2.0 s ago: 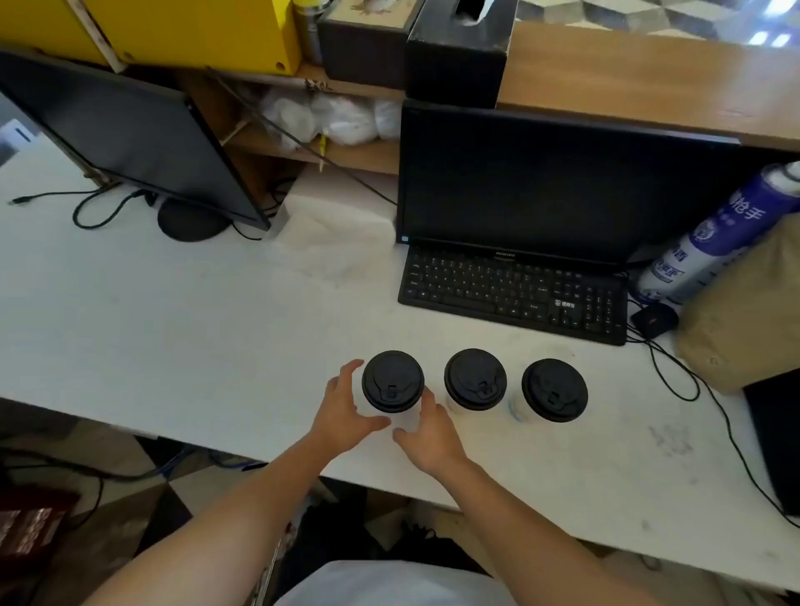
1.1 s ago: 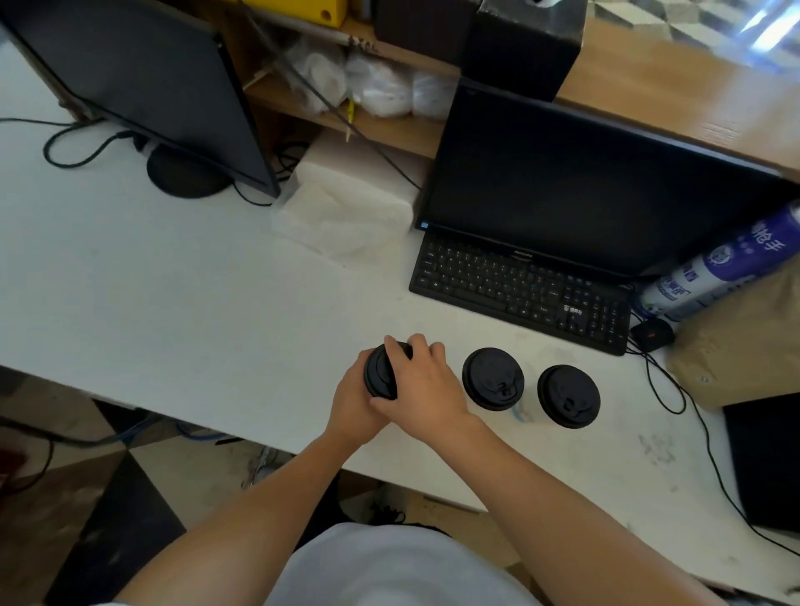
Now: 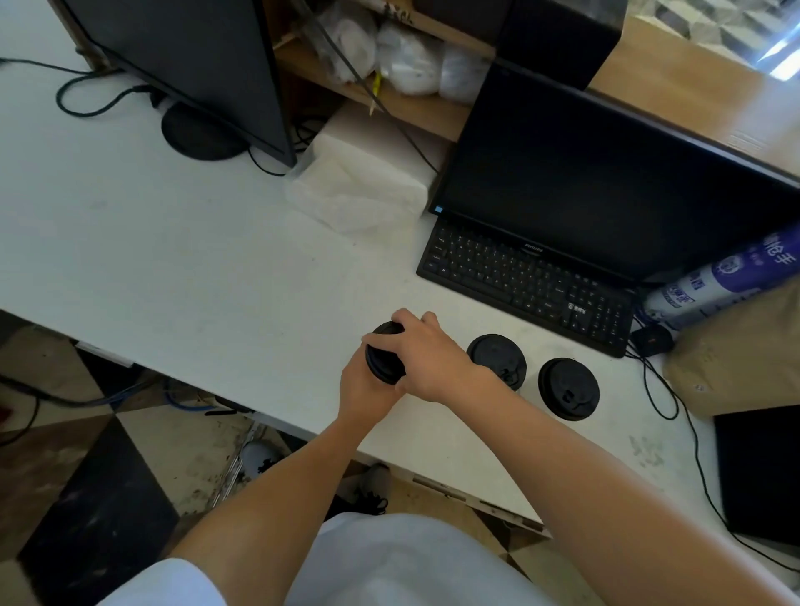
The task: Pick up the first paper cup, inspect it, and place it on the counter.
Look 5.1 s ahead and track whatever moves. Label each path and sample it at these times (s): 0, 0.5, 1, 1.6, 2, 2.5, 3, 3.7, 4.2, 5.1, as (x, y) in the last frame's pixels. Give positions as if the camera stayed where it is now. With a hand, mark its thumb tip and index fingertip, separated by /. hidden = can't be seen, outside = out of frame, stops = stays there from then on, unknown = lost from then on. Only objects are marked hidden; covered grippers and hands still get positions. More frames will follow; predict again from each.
white paper cup with black lid: (389, 356) (385, 358) (383, 360) (384, 365) (387, 363) (389, 353) (389, 342) (407, 219) (404, 263) (415, 306)
left hand: (413, 372)/(393, 347) (406, 377)/(392, 351) (393, 372)/(393, 369) (392, 374)/(390, 369) (405, 384)/(397, 360) (353, 389)/(316, 337) (343, 374)/(311, 338) stops
right hand: (404, 373)/(366, 332) (380, 377)/(376, 319) (377, 377)/(382, 325) (370, 380)/(392, 325) (370, 387)/(415, 333) (370, 377)/(395, 331) (368, 366)/(390, 321) (417, 252)/(377, 199) (402, 285)/(383, 253) (391, 330)/(421, 279)

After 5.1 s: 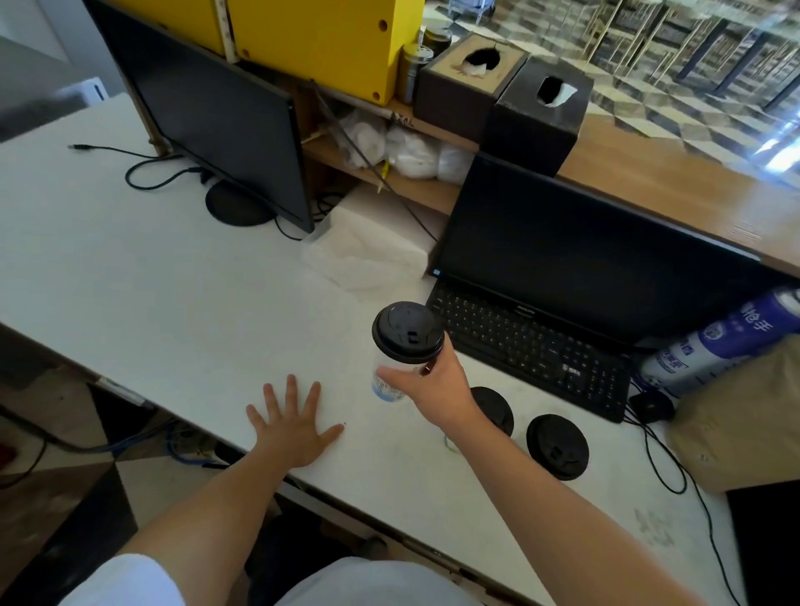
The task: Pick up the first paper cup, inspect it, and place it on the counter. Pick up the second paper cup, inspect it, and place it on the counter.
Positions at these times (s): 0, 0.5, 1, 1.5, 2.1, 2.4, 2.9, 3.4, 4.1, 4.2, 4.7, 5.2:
white paper cup with black lid: (404, 352) (416, 314) (407, 343) (414, 324) (509, 330) (581, 343) (630, 272) (687, 105) (648, 138) (648, 139) (652, 145) (652, 145)
left hand: (342, 423)/(312, 382) (422, 364)/(411, 295) (415, 382)/(405, 322) (415, 361)/(417, 304) (503, 372)/(525, 311) (575, 388)/(604, 327) (633, 311)/(654, 257) (696, 143)/(700, 87) (655, 167)/(659, 124) (656, 168)/(660, 125) (659, 170)/(629, 124) (597, 235)/(596, 214)
right hand: (380, 373)/(410, 329) (391, 336)/(429, 293) (395, 367)/(425, 319) (399, 344)/(436, 302) (486, 342)/(537, 310) (563, 361)/(612, 329) (628, 286)/(663, 253) (689, 116)/(728, 76) (650, 144)/(682, 115) (651, 143)/(682, 117) (676, 148)/(716, 125) (636, 239)/(636, 211)

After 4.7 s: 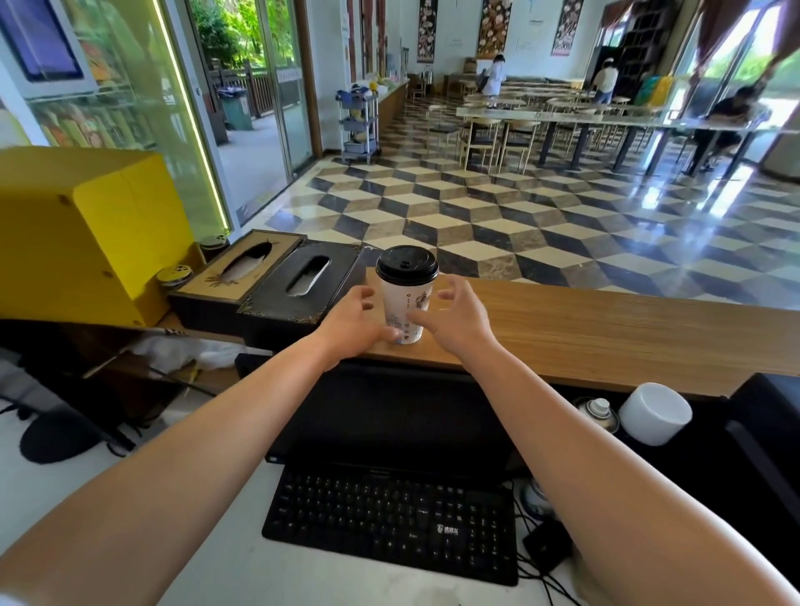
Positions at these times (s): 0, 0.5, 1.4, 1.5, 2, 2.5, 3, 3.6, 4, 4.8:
left hand: (402, 337)/(373, 293) (313, 457)/(313, 428) outside outside outside outside outside outside outside outside
right hand: (406, 315)/(445, 278) (333, 467)/(335, 426) outside outside outside outside outside outside outside outside

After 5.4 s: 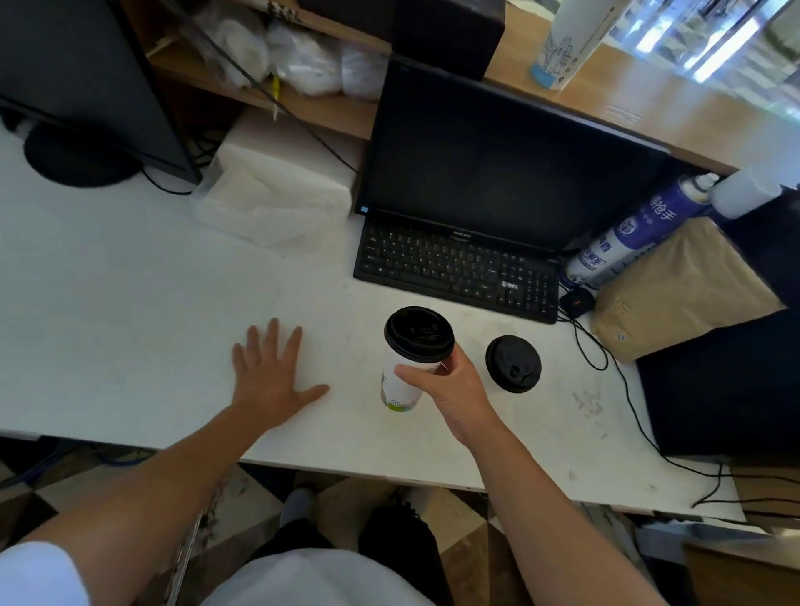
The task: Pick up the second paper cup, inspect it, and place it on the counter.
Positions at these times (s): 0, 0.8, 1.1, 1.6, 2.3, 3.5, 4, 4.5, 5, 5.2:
white paper cup with black lid: (412, 357) (402, 322) (444, 260) (427, 281) (408, 254) (414, 310) (471, 273) (505, 233) (607, 121) (639, 79)
left hand: (327, 384)/(293, 327) (322, 375)/(290, 331) (323, 377)/(288, 334) (321, 376)/(288, 332) (321, 376)/(287, 333) (380, 360)/(366, 303) (493, 314)/(495, 251) (540, 264)/(544, 210) (661, 142)/(671, 85) (687, 97)/(692, 41)
right hand: (396, 375)/(414, 336) (379, 350)/(394, 294) (431, 294)/(405, 232) (414, 304)/(393, 264) (381, 288)/(400, 225) (392, 317)/(435, 284) (469, 282)/(515, 244) (539, 250)/(565, 205) (653, 125)/(686, 80) (689, 76)/(724, 33)

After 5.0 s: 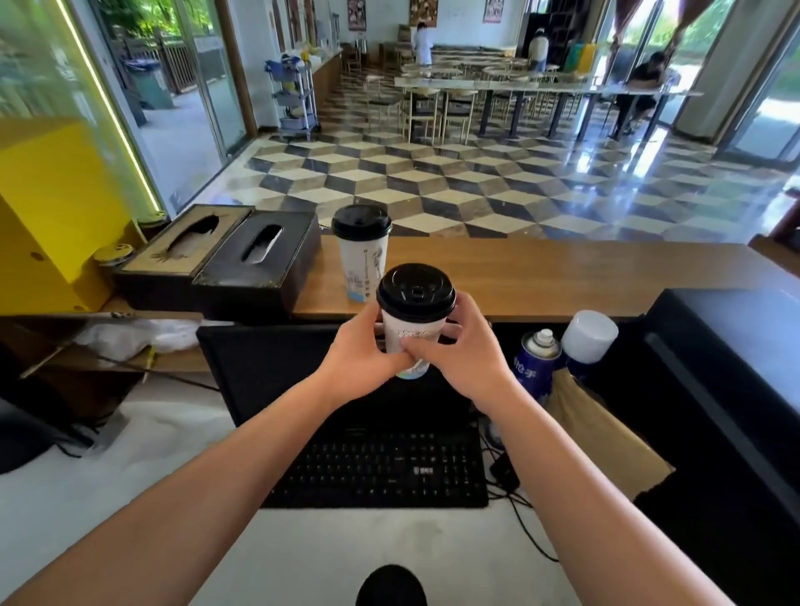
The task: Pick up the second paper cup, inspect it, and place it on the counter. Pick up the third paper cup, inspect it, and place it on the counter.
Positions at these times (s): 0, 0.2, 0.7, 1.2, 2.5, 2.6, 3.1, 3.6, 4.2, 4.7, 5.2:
white paper cup with black lid: (414, 319) (433, 277) (445, 266) (454, 275) stops
white paper cup with black lid: (391, 590) (391, 590) (391, 590) (391, 590) (391, 590) (391, 590) (387, 605) outside outside outside outside
left hand: (420, 351)/(410, 304) (439, 303)/(428, 260) (450, 280)/(439, 248) (445, 291)/(410, 247) outside outside outside/(299, 600) outside outside/(362, 604) outside/(366, 605) outside
right hand: (402, 342)/(431, 291) (424, 292)/(451, 248) (438, 270)/(458, 237) (446, 279)/(479, 240) outside/(429, 600) outside/(410, 571) outside/(376, 564) outside/(353, 575) outside/(343, 599) outside/(342, 601) outside/(392, 585)

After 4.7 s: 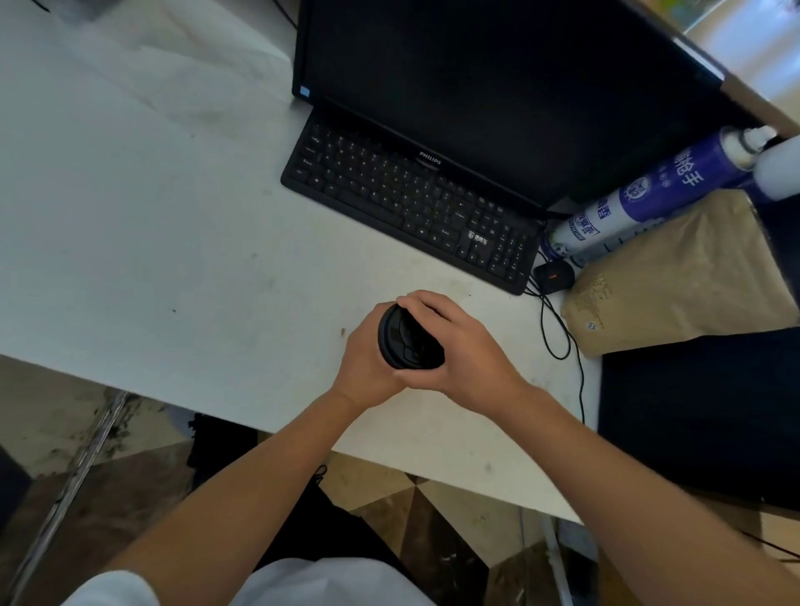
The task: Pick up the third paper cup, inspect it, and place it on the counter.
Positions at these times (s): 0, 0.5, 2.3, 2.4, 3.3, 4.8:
white paper cup with black lid: (410, 339) (392, 332) (421, 316) (424, 317) (423, 332) (418, 279)
left hand: (433, 360)/(418, 313) (425, 364)/(396, 311) (453, 300)/(430, 264) (465, 307)/(440, 264) (463, 325)/(455, 273) (297, 330)/(261, 287)
right hand: (397, 371)/(398, 300) (374, 378)/(441, 309) unknown

